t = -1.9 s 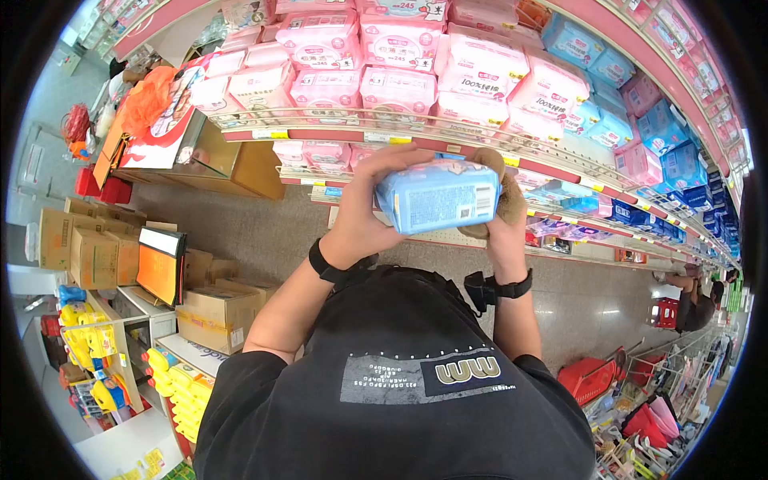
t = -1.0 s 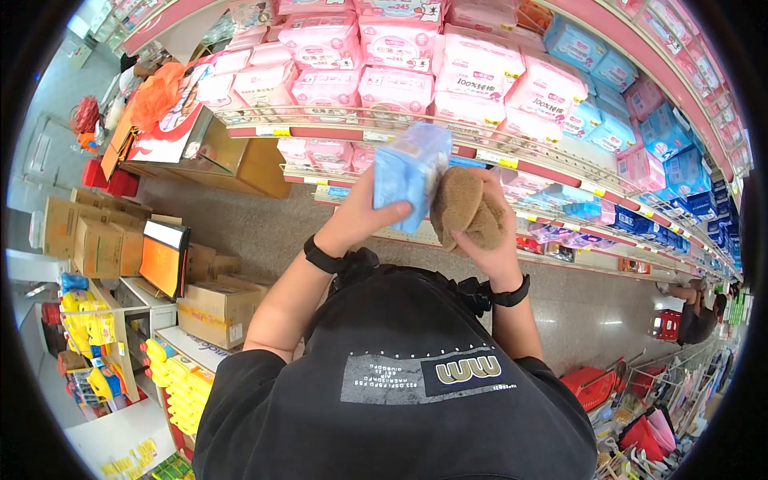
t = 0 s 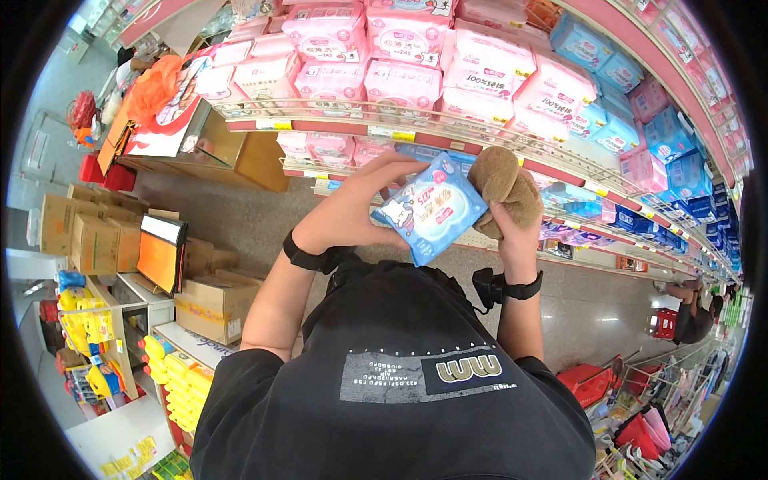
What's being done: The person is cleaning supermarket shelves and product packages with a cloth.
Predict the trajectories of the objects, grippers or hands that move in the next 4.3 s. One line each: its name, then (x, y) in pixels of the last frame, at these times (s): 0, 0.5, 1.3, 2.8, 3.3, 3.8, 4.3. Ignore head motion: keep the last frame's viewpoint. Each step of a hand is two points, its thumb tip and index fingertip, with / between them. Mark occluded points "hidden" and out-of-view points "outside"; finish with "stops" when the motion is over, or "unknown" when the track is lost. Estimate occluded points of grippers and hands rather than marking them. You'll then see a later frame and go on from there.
blue sanitary pad pack: (430, 208) (423, 208) (437, 232) (392, 218) (396, 218) (411, 173) (430, 148)
brown cleaning cloth: (504, 190) (502, 196) (507, 208) (459, 228) (452, 239) (439, 220) (436, 181)
left hand: (407, 247)/(426, 164) (386, 216)/(413, 173) (420, 256)/(429, 172) (382, 224)/(378, 195) (388, 227)/(381, 196) (403, 183)/(386, 151) (408, 155)/(406, 136)
right hand: (487, 203)/(504, 169) (489, 212)/(506, 173) (485, 224)/(511, 185) (443, 240)/(458, 201) (448, 241)/(449, 213) (433, 222)/(441, 181) (432, 179)/(450, 153)

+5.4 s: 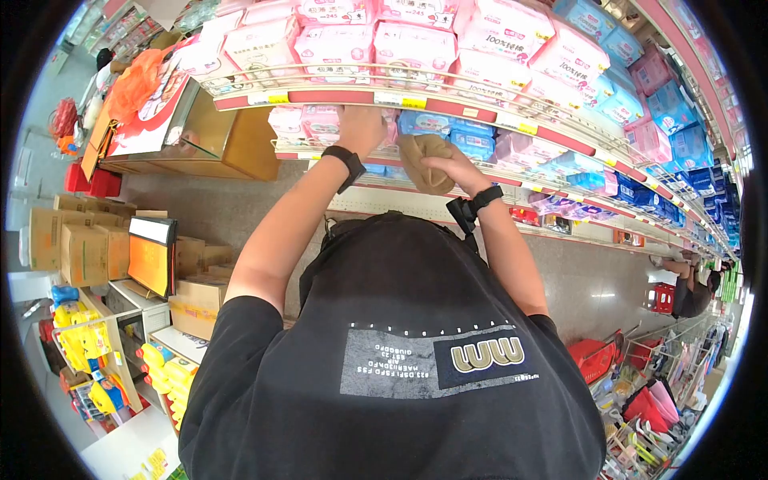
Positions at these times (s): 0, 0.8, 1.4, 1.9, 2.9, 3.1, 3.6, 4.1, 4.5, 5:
brown cleaning cloth: (426, 162) (404, 162) (402, 167) (404, 168) (453, 175) (470, 182) (480, 196) (474, 164) (423, 193) (472, 160)
pink sanitary pad pack: (386, 119) (374, 115) (369, 112) (364, 119) (389, 161) (409, 170) (423, 181) (437, 178) (433, 147) (429, 159)
left hand: (379, 116)/(377, 89) (358, 118)/(362, 102) (365, 120)/(361, 98) (361, 137)/(368, 105) (392, 149)/(396, 135) (386, 141)/(412, 142) (382, 148)/(426, 146) (419, 153)/(444, 153) (423, 166)/(441, 156) (394, 141)/(424, 127)
right hand: (423, 160)/(419, 141) (397, 158)/(403, 144) (396, 162)/(404, 146) (397, 164)/(411, 150) (450, 173)/(455, 154) (468, 179)/(471, 159) (479, 199)/(483, 172) (464, 178)/(482, 151) (430, 216)/(435, 181) (458, 172)/(471, 148)

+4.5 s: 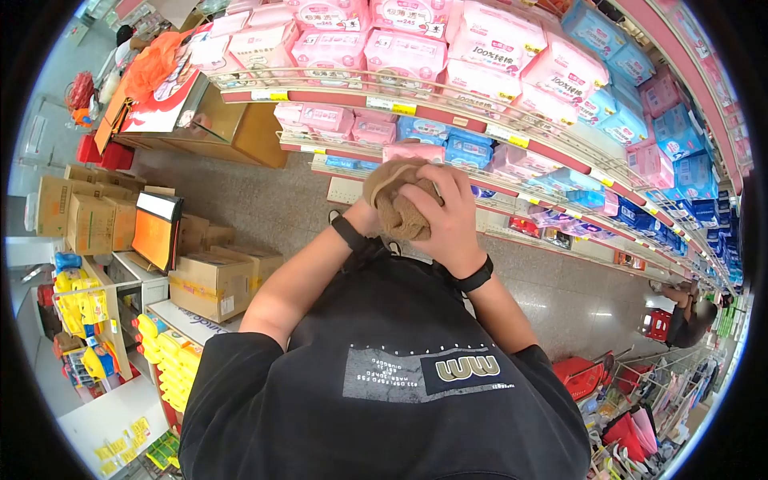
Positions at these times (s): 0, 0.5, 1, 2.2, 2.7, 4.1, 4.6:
brown cleaning cloth: (398, 198) (454, 169) (392, 195) (482, 174) (389, 191) (466, 189) (416, 202)
pink sanitary pad pack: (412, 155) (402, 169) (401, 143) (401, 158) (430, 149) (412, 166) (385, 162)
left hand: (406, 172)/(426, 162) (374, 147)/(410, 134) (368, 142)/(421, 160) (404, 184)/(397, 140) (413, 183)/(416, 150) (391, 169)/(383, 132) (360, 155)/(401, 150)
right hand: (405, 220)/(409, 188) (439, 180)/(454, 158) (398, 220)/(401, 186) (464, 188)/(485, 158) (400, 211)/(400, 175) (452, 203)/(460, 162) (408, 229)/(413, 185)

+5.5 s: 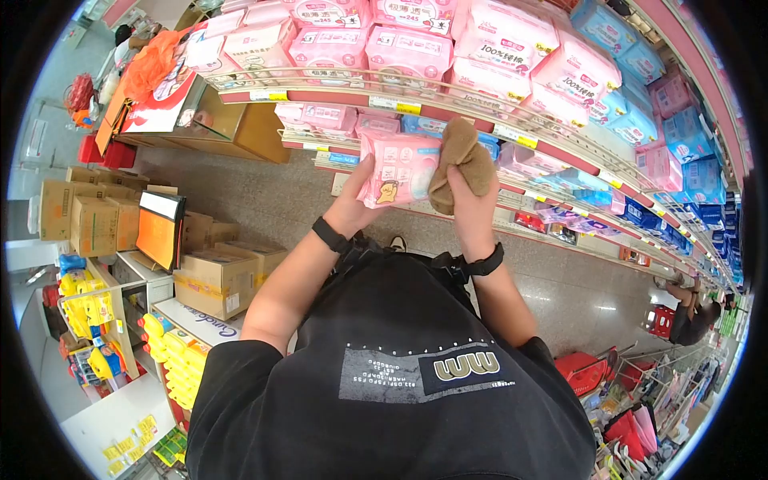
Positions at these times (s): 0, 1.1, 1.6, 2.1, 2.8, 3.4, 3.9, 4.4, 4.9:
brown cleaning cloth: (461, 166) (450, 177) (410, 222) (479, 188) (466, 229) (510, 249) (418, 203) (450, 187) (407, 215)
pink sanitary pad pack: (400, 168) (399, 165) (400, 152) (397, 165) (401, 169) (429, 191) (411, 189) (395, 187) (440, 165)
left hand: (368, 152)/(406, 140) (376, 155)/(403, 128) (357, 132)/(410, 129) (373, 163)/(393, 119) (403, 180)/(373, 127) (430, 224)/(419, 159) (428, 216)/(423, 168) (410, 203)/(399, 161) (432, 201)/(431, 169)
right hand: (444, 168)/(463, 148) (434, 195)/(454, 165) (409, 232)/(422, 205) (469, 199)/(487, 167) (455, 251)/(461, 203) (496, 265)/(514, 221) (424, 224)/(434, 191) (446, 206)/(465, 172) (410, 235)/(418, 205)

